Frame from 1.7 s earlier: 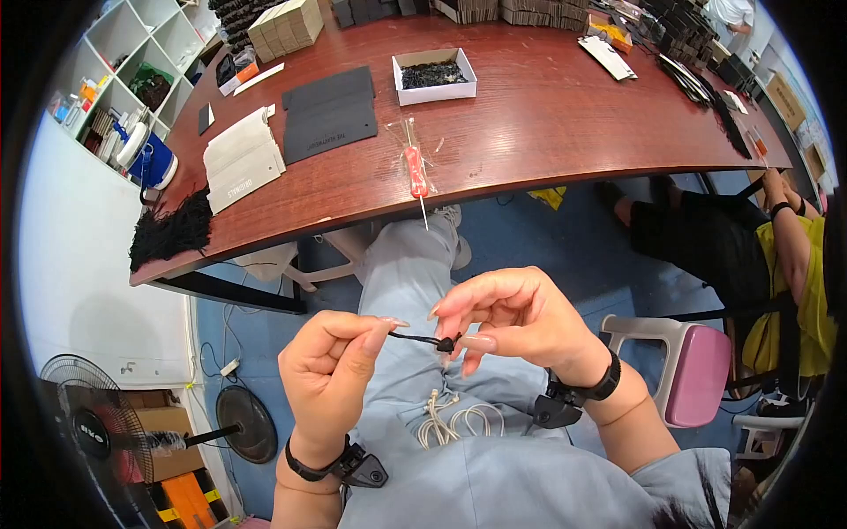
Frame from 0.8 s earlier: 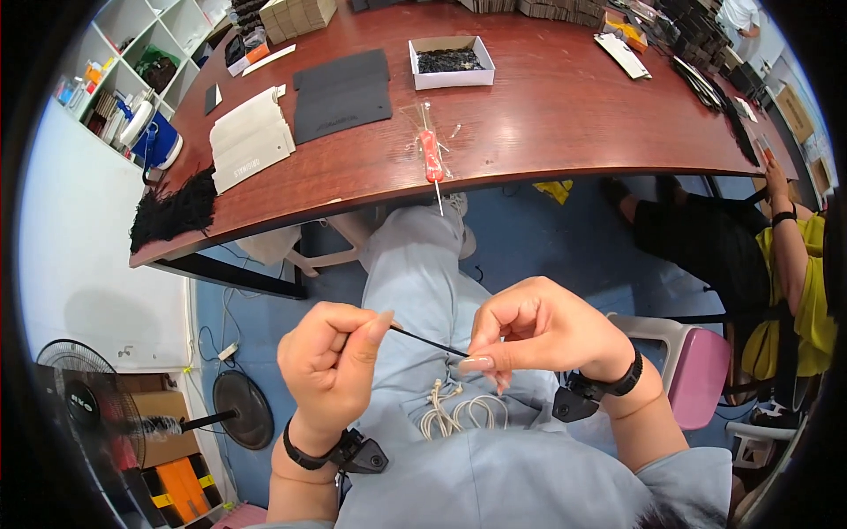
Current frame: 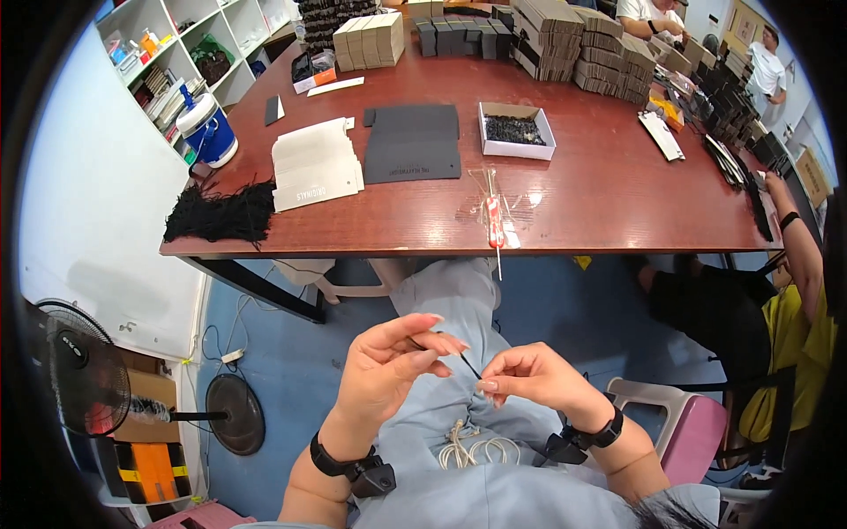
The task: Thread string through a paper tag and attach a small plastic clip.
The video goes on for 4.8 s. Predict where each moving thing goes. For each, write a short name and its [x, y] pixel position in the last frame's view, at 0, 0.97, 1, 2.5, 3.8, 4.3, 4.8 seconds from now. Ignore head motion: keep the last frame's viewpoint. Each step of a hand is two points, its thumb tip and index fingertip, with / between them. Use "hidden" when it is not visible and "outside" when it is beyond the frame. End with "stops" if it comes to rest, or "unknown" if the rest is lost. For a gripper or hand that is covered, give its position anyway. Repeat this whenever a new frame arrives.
black string: [470, 366] [488, 313] [492, 312] [508, 338] [509, 318] [497, 301] [512, 288]
beige paper tag: hidden [333, 182] [336, 182] [415, 175] [489, 302] [485, 282] [486, 296]
left hand: [424, 351]/[433, 306] [315, 198]/[318, 171] [316, 199]/[319, 172] [404, 190]/[404, 172] [486, 317]/[489, 292] [479, 299]/[485, 282] [480, 309]/[492, 296]
right hand: [487, 384]/[481, 388] [509, 320]/[502, 333] [513, 319]/[505, 333] [527, 347]/[518, 357] [532, 329]/[519, 333] [517, 313]/[508, 316] [537, 288]/[531, 300]

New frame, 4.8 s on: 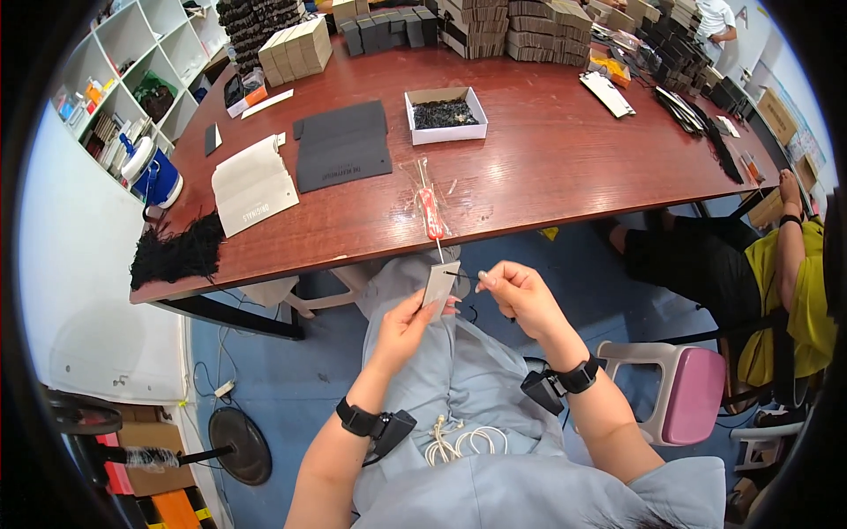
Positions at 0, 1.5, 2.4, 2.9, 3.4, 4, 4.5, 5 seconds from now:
black string: [463, 276] [497, 284] [450, 310] [482, 296] [468, 336] [481, 320] [490, 320] [484, 342]
beige paper tag: [439, 288] [445, 342] [447, 363] [445, 363] [445, 366] [443, 364] [415, 377] [409, 384]
left hand: [435, 303]/[446, 287] [439, 357]/[456, 342] [440, 376]/[454, 352] [437, 380]/[451, 358] [439, 380]/[455, 356] [436, 381]/[450, 354] [400, 394]/[415, 377] [386, 404]/[399, 384]
right hand: [489, 272]/[486, 286] [567, 232]/[563, 248] [474, 324]/[463, 304] [513, 299]/[486, 297] [467, 363]/[446, 309] [480, 327]/[470, 305] [548, 279]/[542, 278] [536, 297]/[526, 298]

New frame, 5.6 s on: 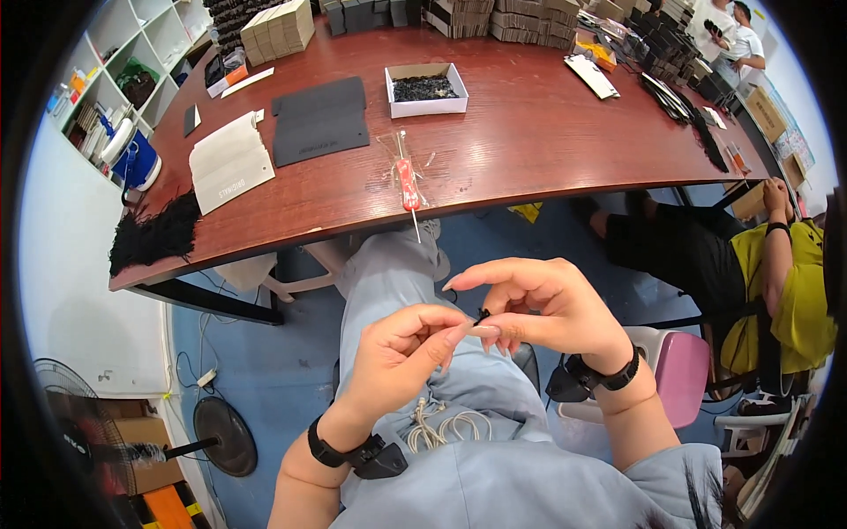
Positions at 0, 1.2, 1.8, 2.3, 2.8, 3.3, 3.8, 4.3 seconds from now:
black string: [480, 319] [457, 320] [470, 320] [461, 320] [469, 321] [472, 312] [467, 319] [462, 322]
right hand: [485, 328]/[460, 287] [492, 322]/[477, 305] [499, 312]/[496, 295] [501, 322]/[489, 300] [503, 324]/[475, 302] [504, 307]/[495, 289] [505, 319]/[486, 269] [487, 328]/[474, 308]

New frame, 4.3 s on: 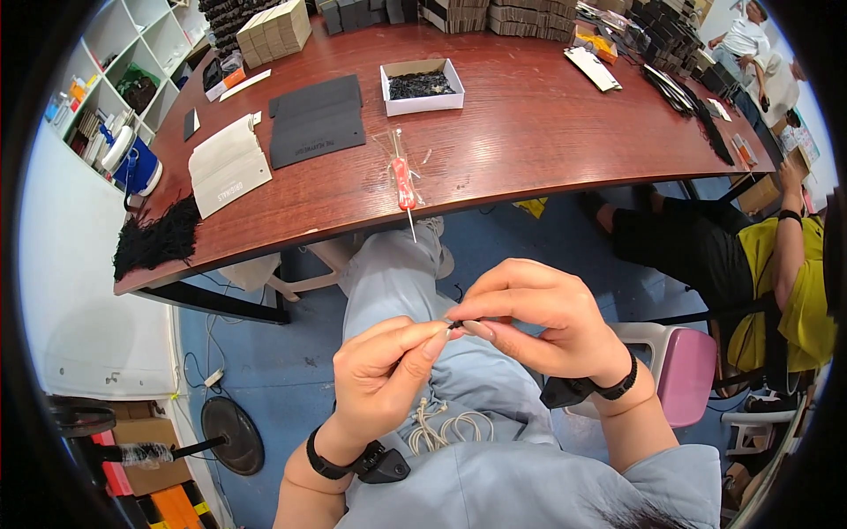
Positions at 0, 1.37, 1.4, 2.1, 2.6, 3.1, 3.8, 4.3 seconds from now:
black string: [454, 325] [439, 304] [437, 303] [449, 327] [435, 313] [430, 321] [425, 330] [435, 326]
left hand: [440, 341]/[452, 325] [427, 329]/[434, 301] [424, 327]/[432, 299] [425, 322]/[434, 314] [418, 312]/[414, 282] [428, 342]/[442, 322] [414, 343]/[415, 339] [425, 336]/[424, 331]
right hand: [479, 332]/[464, 312] [484, 329]/[464, 276] [482, 329]/[462, 275] [460, 328]/[433, 349] [474, 317]/[456, 310] [466, 337]/[470, 328] [613, 214]/[604, 198] [761, 221]/[752, 216]

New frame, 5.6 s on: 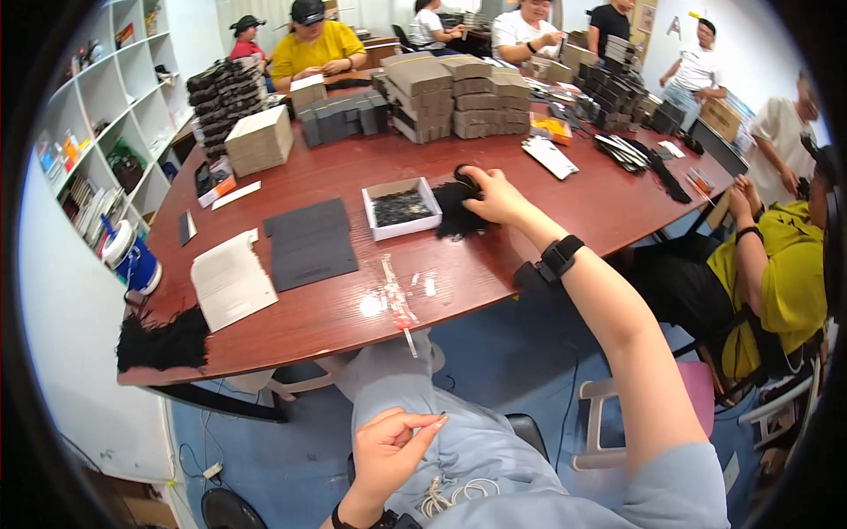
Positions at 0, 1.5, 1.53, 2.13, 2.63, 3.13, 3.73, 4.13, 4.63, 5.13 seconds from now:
black string: [441, 417] hidden hidden hidden hidden hidden hidden [416, 386] [427, 386] [434, 387]
bundle of black strings: [458, 208] [296, 187] stops
small black clip: hidden [444, 401] [446, 401] [450, 396] [442, 396] [442, 396] [482, 368] [463, 391] [443, 392] [446, 394]
left hand: [439, 424]/[436, 419] [442, 421]/[444, 417] [443, 420]/[444, 417] [445, 417]/[443, 409] [439, 413]/[442, 407] [441, 414]/[439, 406] [434, 416]/[433, 392] [418, 406]/[406, 382] [426, 411]/[429, 395] [429, 414]/[428, 398]
right hand: [468, 200]/[468, 167] [452, 415]/[439, 397] [453, 415]/[440, 396] [449, 409]/[444, 390] [448, 410]/[441, 389] [446, 408]/[445, 389] [477, 382]/[470, 370] [475, 407]/[470, 380] [454, 401]/[479, 382] [459, 399]/[482, 381]

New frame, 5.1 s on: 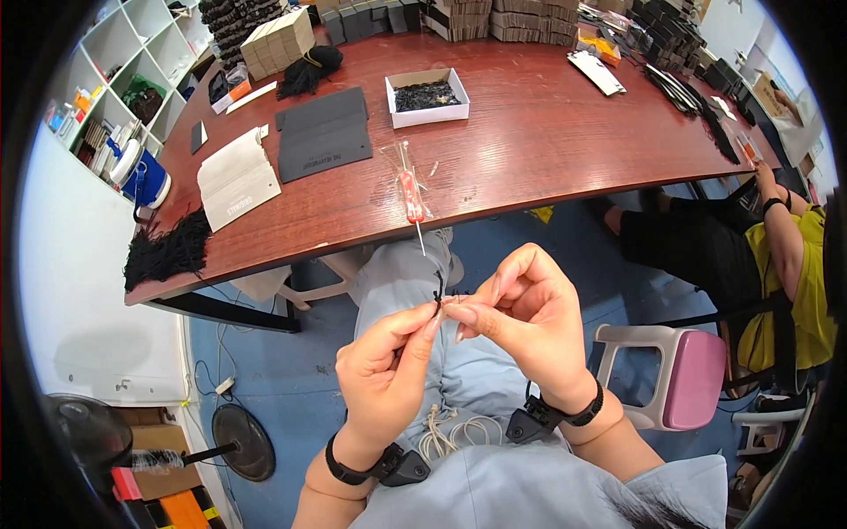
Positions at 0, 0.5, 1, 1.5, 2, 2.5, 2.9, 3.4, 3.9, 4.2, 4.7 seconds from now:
black string: [438, 291] [435, 294] [441, 303] [437, 314] [433, 311] [427, 313] [429, 319] [426, 325] [428, 314] stops
small black clip: [451, 300] [443, 304] [447, 311] [445, 324] [440, 318] [435, 321] [438, 325] [434, 336] [451, 337] [447, 327] [452, 325]
left hand: [429, 324]/[430, 304] [431, 326]/[440, 300] [421, 347]/[442, 304] [434, 340]/[437, 304] [427, 341]/[433, 308] [427, 340]/[431, 307] [423, 352]/[430, 315] [420, 346]/[428, 315] [424, 345]/[433, 320] stops
right hand: [466, 309]/[497, 290] [470, 308]/[495, 298] [473, 319]/[492, 321] [471, 329]/[496, 332] [471, 320]/[494, 328] [465, 334]/[476, 347] [460, 336]/[486, 353] [452, 343]/[452, 319] [459, 350]/[460, 338] [460, 340]/[456, 326] [465, 341]/[460, 319]

